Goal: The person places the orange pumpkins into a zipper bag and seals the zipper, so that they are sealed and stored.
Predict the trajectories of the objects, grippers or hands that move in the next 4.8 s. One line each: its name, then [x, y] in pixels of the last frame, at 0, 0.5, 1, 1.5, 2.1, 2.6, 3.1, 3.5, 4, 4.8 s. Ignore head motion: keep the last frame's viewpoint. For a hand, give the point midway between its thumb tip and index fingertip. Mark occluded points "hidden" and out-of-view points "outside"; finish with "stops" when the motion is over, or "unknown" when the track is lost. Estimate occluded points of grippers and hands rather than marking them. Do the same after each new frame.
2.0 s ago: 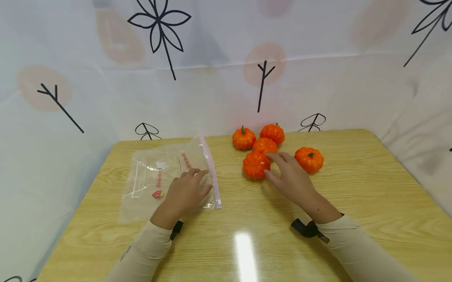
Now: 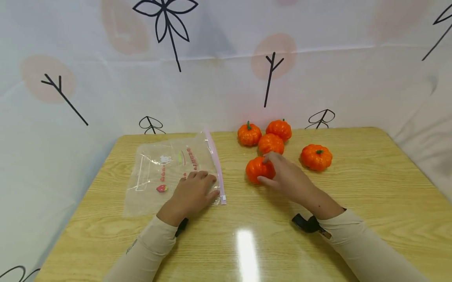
small orange pumpkin: [260, 171] [261, 177] [259, 179] [261, 180] [259, 182] stops
left hand: [223, 187] [223, 187] [223, 187] [223, 187] [226, 187] [226, 187] [223, 185] [221, 187] [219, 192] [217, 195]
right hand: [269, 172] [269, 179] [264, 176] [264, 179] [263, 183] stops

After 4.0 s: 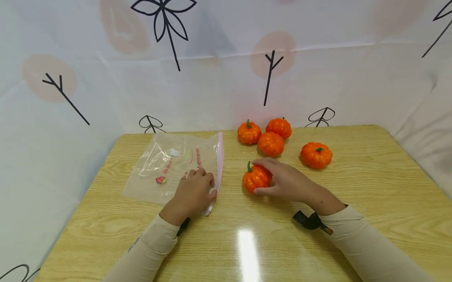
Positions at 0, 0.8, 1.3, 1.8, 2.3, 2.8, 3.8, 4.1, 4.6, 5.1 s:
clear zipper bag with pink zip: [177, 169] [178, 169] [178, 169] [184, 171] [191, 174] [192, 173] [193, 176] [193, 176] [195, 177] [202, 183]
small orange pumpkin: [256, 179] [257, 180] [256, 180] [253, 177] [247, 177] [247, 179] [249, 173] [248, 170] [248, 175] [247, 179]
left hand: [219, 190] [217, 193] [217, 193] [221, 195] [228, 197] [229, 196] [233, 198] [234, 197] [235, 198] [242, 205]

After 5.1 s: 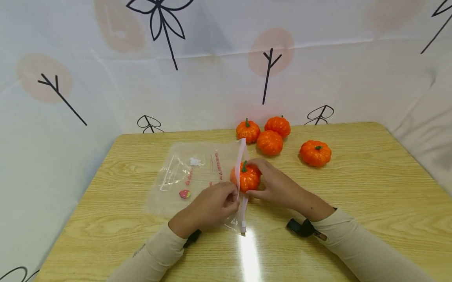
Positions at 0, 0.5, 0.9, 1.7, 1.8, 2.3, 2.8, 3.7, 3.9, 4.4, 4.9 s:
clear zipper bag with pink zip: [201, 183] [203, 187] [200, 188] [201, 190] [201, 190] [200, 190] [198, 190] stops
small orange pumpkin: [246, 178] [245, 180] [243, 181] [239, 181] [238, 181] [236, 180] [232, 179] [228, 178] stops
right hand: [254, 179] [252, 182] [253, 182] [255, 184] [255, 184] [254, 182] [252, 182] [252, 182] [253, 179] [259, 172] [274, 166]

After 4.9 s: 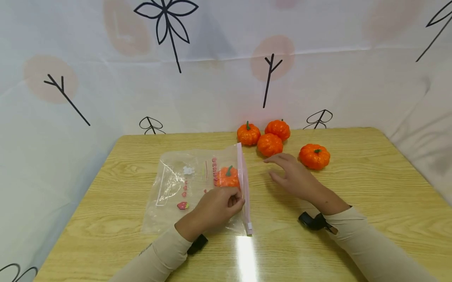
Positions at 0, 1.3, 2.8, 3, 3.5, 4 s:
small orange pumpkin: [314, 157] [313, 156] [298, 163] [296, 164] [289, 169] [281, 172]
right hand: [274, 168] [314, 148] [302, 164] [299, 164] [293, 168] [285, 174]

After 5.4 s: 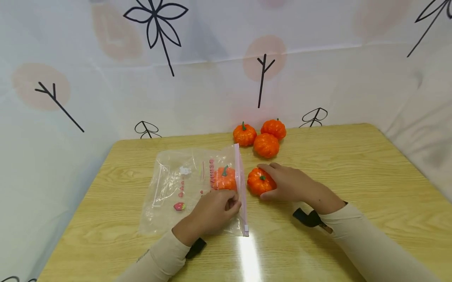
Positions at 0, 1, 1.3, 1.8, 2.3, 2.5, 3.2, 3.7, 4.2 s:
small orange pumpkin: [261, 182] [252, 180] [250, 180] [246, 179] [244, 178] [243, 178] [239, 179] stops
right hand: [267, 182] [255, 181] [252, 179] [249, 178] [248, 176] [250, 176] [247, 178] stops

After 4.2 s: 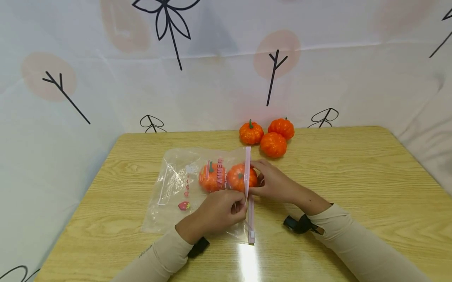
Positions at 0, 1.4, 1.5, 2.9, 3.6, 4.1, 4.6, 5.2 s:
small orange pumpkin: [242, 178] [238, 177] [238, 177] [232, 178] stops
right hand: [252, 178] [257, 181] [257, 182] [250, 182] [254, 180] [260, 177] [263, 166] [268, 160]

